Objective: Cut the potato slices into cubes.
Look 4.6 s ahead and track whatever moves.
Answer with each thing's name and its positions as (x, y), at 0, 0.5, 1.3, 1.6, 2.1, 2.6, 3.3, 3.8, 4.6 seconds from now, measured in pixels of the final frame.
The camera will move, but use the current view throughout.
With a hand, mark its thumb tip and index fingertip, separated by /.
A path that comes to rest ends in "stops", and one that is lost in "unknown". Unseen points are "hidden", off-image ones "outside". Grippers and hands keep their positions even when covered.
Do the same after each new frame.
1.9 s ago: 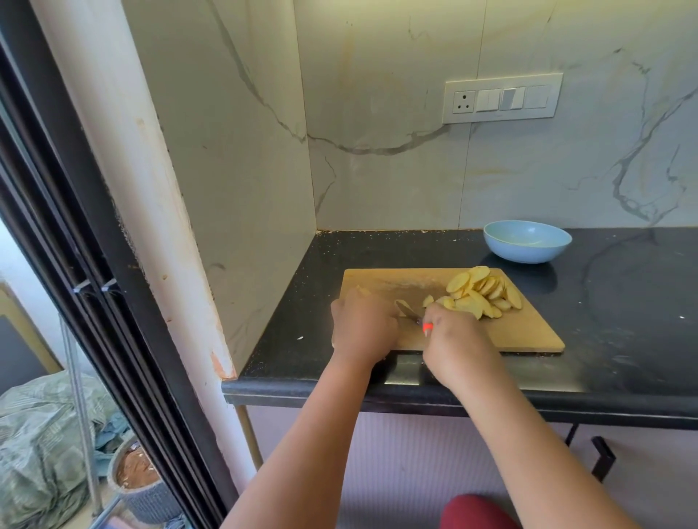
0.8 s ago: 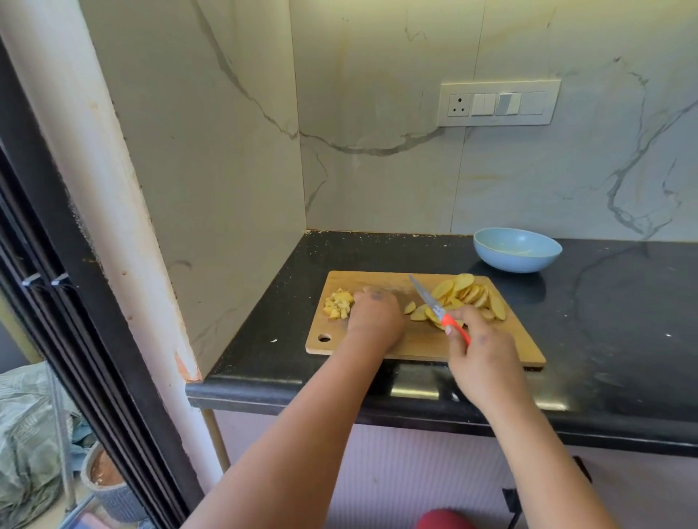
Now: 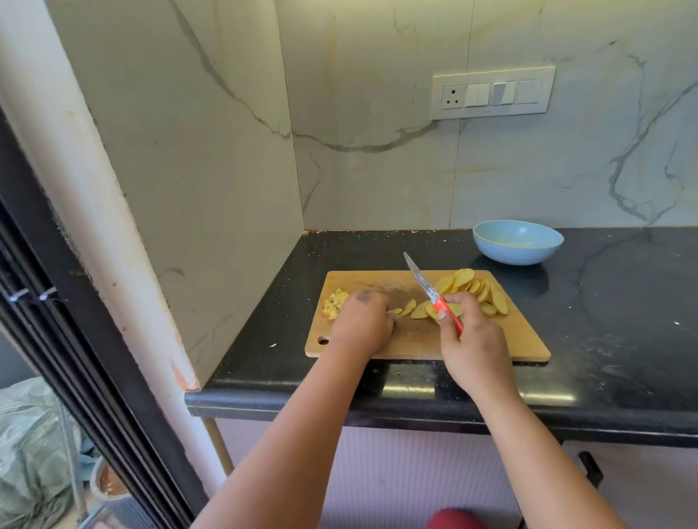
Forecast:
small knife with orange handle: (434, 297) (433, 297) (431, 298) (423, 325) (419, 322) (404, 322) (395, 319) (408, 328) (410, 326)
left hand: (392, 307)/(382, 311) (388, 312)/(384, 314) (378, 305)/(387, 309) (379, 306)/(387, 309) (382, 306)/(384, 309) (381, 304)/(384, 306) (379, 308)/(384, 308) stops
right hand: (444, 312)/(444, 300) (441, 310)/(441, 299) (438, 310)/(441, 307) (433, 339)/(434, 339) (428, 331)/(428, 328) (423, 339)/(412, 327) (417, 335)/(406, 328) (415, 348)/(415, 346) (419, 337)/(416, 334)

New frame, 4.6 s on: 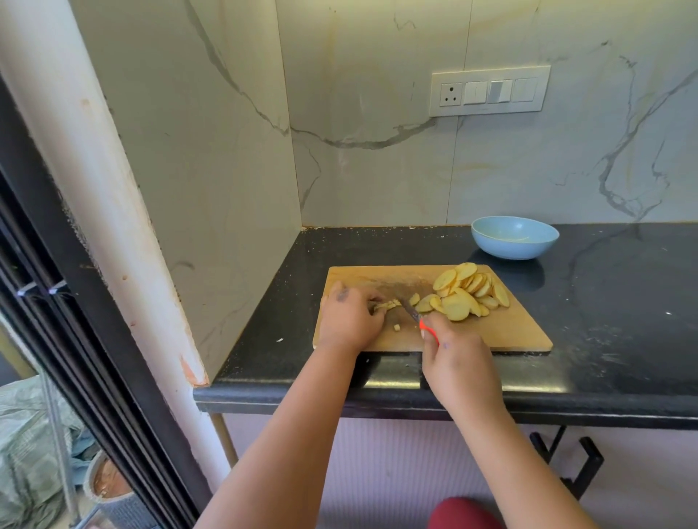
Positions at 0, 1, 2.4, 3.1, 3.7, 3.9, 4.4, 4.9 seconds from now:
small knife with orange handle: (418, 319) (405, 318) (434, 321) (402, 289) (425, 283) (428, 288) stops
potato slice: (387, 304) (385, 307) (387, 306) (397, 304) (388, 305) (388, 305) (395, 304) (372, 287)
left hand: (382, 303)/(382, 296) (381, 300)/(379, 304) (370, 303)/(373, 300) (399, 293)/(372, 290) (366, 298)/(360, 287) (359, 295)/(355, 273) (422, 315)/(413, 292) (391, 298)/(375, 271)
right hand: (426, 329)/(423, 326) (414, 329)/(412, 329) (445, 323)/(442, 323) (413, 302)/(414, 298) (434, 291)/(436, 289) (437, 294)/(439, 292) (445, 292)/(447, 292) (443, 294)/(445, 292)

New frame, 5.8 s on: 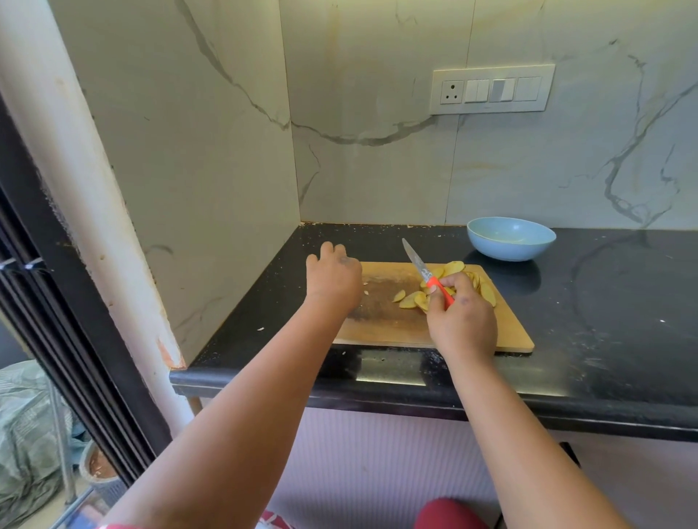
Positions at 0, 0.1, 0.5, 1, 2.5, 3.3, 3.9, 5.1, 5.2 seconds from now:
small knife with orange handle: (428, 275) (427, 276) (427, 277) (424, 279) (409, 309) (387, 311) (455, 300) (400, 322) (391, 313)
small potato slice: (399, 296) (399, 296) (399, 296) (399, 296) (384, 304) (381, 311) hidden (378, 305) (377, 305)
left hand: (349, 274)/(350, 269) (348, 272)/(354, 260) (358, 273)/(361, 266) (344, 258)/(344, 259) (373, 299)/(382, 296) (367, 305)/(384, 304) (397, 299)/(381, 295) (373, 300)/(372, 280) (373, 301)/(372, 281)
right hand: (438, 285)/(442, 284) (438, 285)/(442, 285) (437, 285)/(440, 285) (435, 287)/(437, 287) (422, 321)/(414, 307) (404, 338)/(399, 319) (469, 307)/(458, 302) (418, 344)/(403, 328) (413, 342)/(396, 315)

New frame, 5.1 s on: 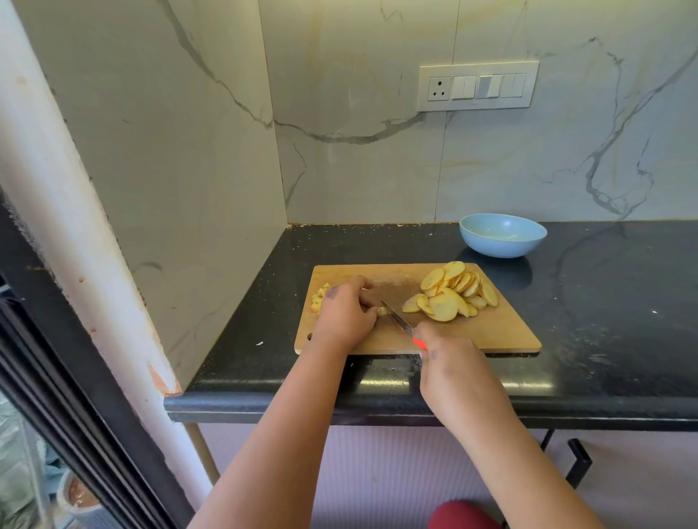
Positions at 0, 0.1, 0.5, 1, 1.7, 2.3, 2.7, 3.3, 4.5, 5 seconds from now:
small knife with orange handle: (409, 329) (399, 321) (432, 321) (429, 336) (434, 333) (445, 279) (444, 283) (457, 277) (456, 278) (414, 323)
potato slice: (412, 304) (412, 304) (412, 304) (412, 304) (412, 304) (412, 304) (412, 304) (412, 304) (388, 309) (387, 310)
left hand: (375, 306)/(373, 284) (375, 307)/(372, 286) (371, 305)/(367, 286) (370, 305)/(365, 289) (359, 302)/(354, 280) (395, 317)/(392, 295) (362, 273)/(361, 263) (341, 282)/(355, 271) (383, 296)/(384, 293) (380, 311)/(381, 306)
right hand: (430, 352)/(413, 336) (424, 350)/(404, 323) (446, 331)/(435, 320) (455, 348)/(435, 332) (453, 331)/(444, 331) (457, 296)/(451, 286) (456, 297)/(450, 288) (470, 292)/(463, 282) (466, 293)/(461, 281) (426, 339)/(420, 320)

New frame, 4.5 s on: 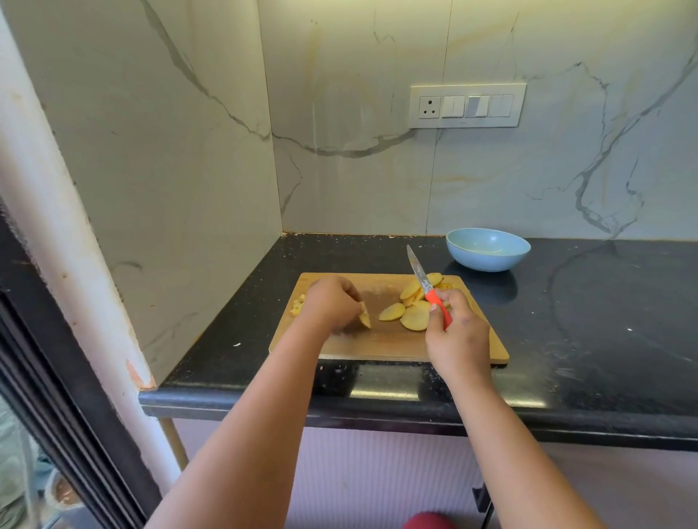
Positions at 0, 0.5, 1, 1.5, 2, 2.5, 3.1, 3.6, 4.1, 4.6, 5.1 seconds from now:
small knife with orange handle: (428, 288) (382, 330) (372, 330) (362, 320) (410, 329) (400, 324) (371, 322) (393, 323) (378, 329) (369, 332) (406, 339)
left hand: (359, 304)/(361, 301) (355, 318)/(358, 313) (346, 317)/(357, 312) (342, 317)/(356, 314) (353, 316)/(353, 315) (359, 316)/(360, 304) (360, 311)/(362, 305) (352, 312)/(357, 303) (351, 312)/(355, 305) (348, 312)/(349, 299) (336, 302)/(342, 292)
right hand: (435, 303)/(432, 291) (393, 345)/(388, 327) (382, 354)/(376, 323) (377, 352)/(368, 329) (425, 336)/(411, 331) (412, 332)/(401, 320) (394, 358)/(380, 332) (405, 342)/(396, 323) (398, 361)/(380, 333) (394, 358)/(377, 337) (421, 340)/(411, 340)

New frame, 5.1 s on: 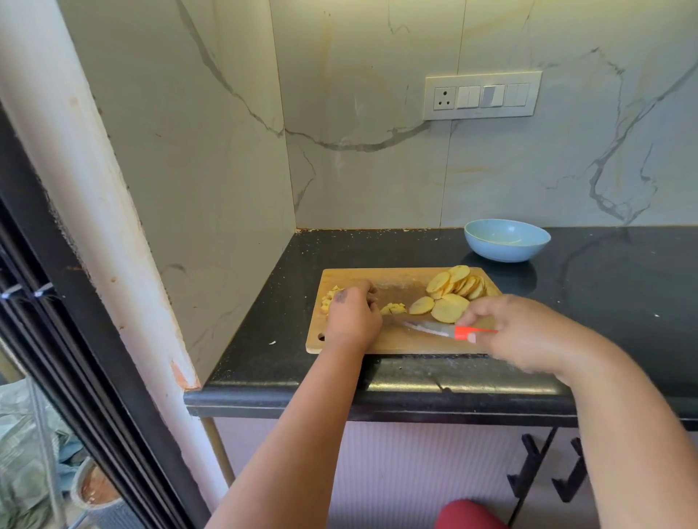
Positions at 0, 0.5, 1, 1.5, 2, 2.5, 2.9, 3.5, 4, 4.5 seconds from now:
small knife with orange handle: (449, 332) (439, 283) (439, 285) (454, 277) (453, 279) (452, 279) (451, 289) (418, 323) (432, 330) (414, 330)
oval potato slice: (421, 305) (421, 305) (421, 305) (421, 305) (414, 310) (407, 316) (403, 313) (397, 313) stops
left hand: (367, 297)/(372, 287) (408, 315)/(410, 297) (379, 285)/(366, 260) (378, 285)/(385, 282) (416, 291)/(414, 289) (408, 308)/(400, 292) (406, 314)/(399, 296) (397, 309)/(392, 304) (387, 306)/(388, 303) (370, 313)/(389, 309)
right hand: (465, 333)/(455, 332) (447, 297)/(441, 284) (447, 297)/(443, 284) (465, 292)/(460, 279) (462, 292)/(457, 279) (462, 292)/(457, 280) (459, 306)/(454, 289) (431, 342)/(419, 325) (463, 330)/(449, 326) (426, 343)/(414, 329)

